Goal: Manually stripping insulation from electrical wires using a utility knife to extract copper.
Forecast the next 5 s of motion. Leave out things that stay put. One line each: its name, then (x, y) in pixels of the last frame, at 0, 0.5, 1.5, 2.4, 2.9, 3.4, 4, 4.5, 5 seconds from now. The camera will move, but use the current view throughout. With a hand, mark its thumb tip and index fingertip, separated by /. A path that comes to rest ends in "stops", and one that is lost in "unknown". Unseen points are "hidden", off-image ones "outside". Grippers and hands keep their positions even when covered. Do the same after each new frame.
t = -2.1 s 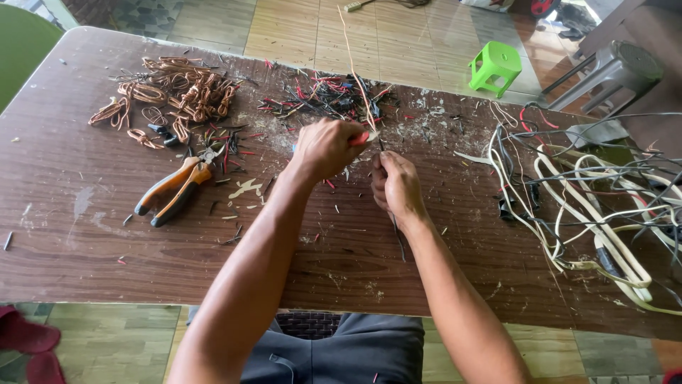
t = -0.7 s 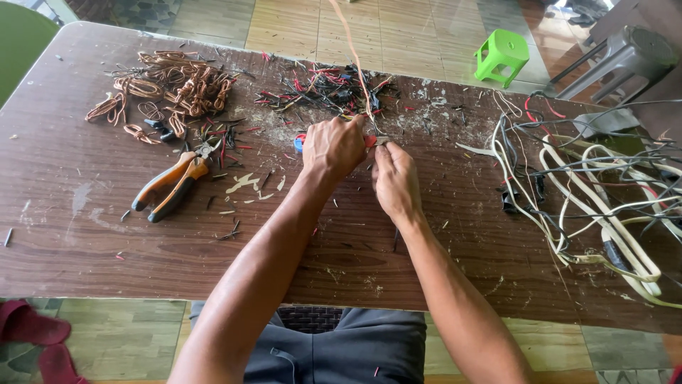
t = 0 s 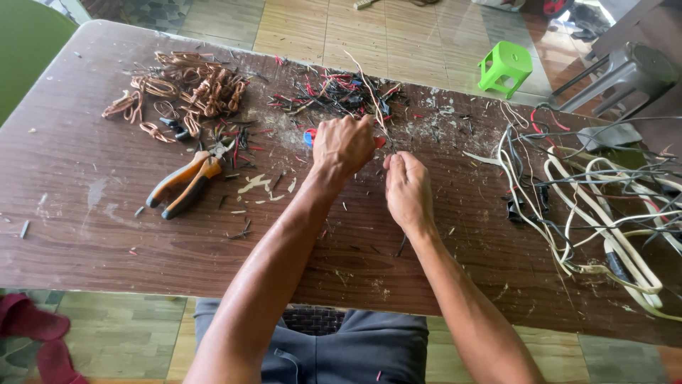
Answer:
red and blue utility knife: (376, 141) (347, 121) (372, 146) (374, 144) (347, 120) (350, 124) (362, 134) (365, 140) (349, 121)
partly stripped black copper wire: (385, 132) (367, 148) (382, 134) (386, 138) (379, 135) (387, 123) (384, 140) (375, 140) (373, 137)
left hand: (364, 141)/(364, 137) (347, 124)/(339, 128) (363, 152)/(368, 139) (360, 135)/(364, 134) (341, 121)/(338, 120) (349, 131)/(353, 124) (355, 146)/(354, 143) (361, 148)/(359, 147) (350, 128)/(354, 126)
right hand: (397, 162)/(382, 172) (376, 169)/(364, 180) (388, 149)/(375, 159) (390, 154)/(384, 160) (386, 148)/(374, 156) (402, 148)/(392, 154) (391, 159)/(381, 165) (383, 153)/(369, 165) (384, 161)/(372, 166)

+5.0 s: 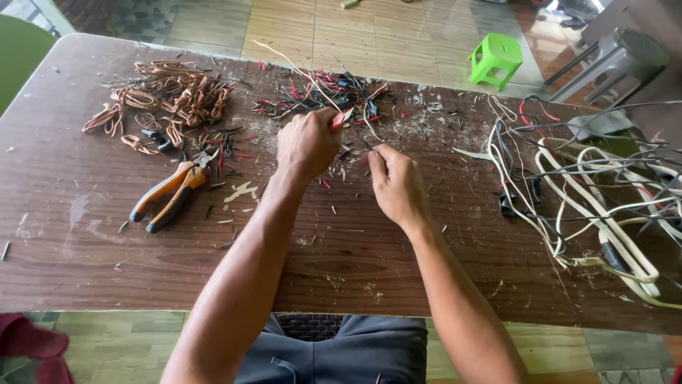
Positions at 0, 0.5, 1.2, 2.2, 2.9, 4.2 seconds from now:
red and blue utility knife: (336, 122) (324, 112) (348, 132) (362, 143) stops
partly stripped black copper wire: (360, 137) (346, 139) (365, 137) (374, 135) (372, 136) (366, 134)
left hand: (337, 128)/(342, 126) (338, 118)/(346, 130) (349, 138)/(345, 144) (351, 137)/(348, 145) (350, 137)/(347, 135) (344, 132)/(348, 131)
right hand: (372, 160)/(360, 166) (358, 167)/(345, 179) (368, 155)/(359, 165) (371, 154)/(368, 161) stops

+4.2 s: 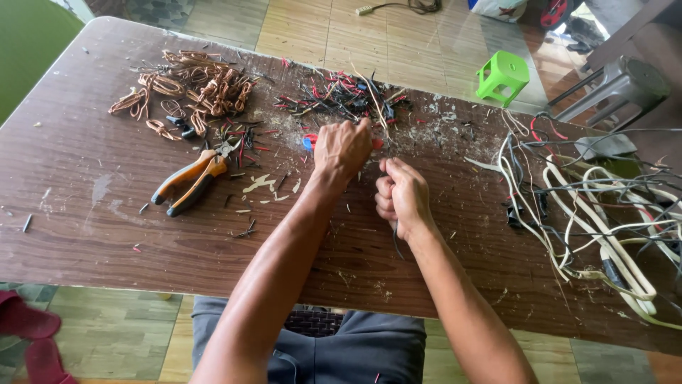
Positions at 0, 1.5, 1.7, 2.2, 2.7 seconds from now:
left hand: (363, 133)/(365, 133) (366, 143)/(369, 141) (371, 149)/(375, 146) (360, 142)/(363, 135) (373, 151)/(377, 151)

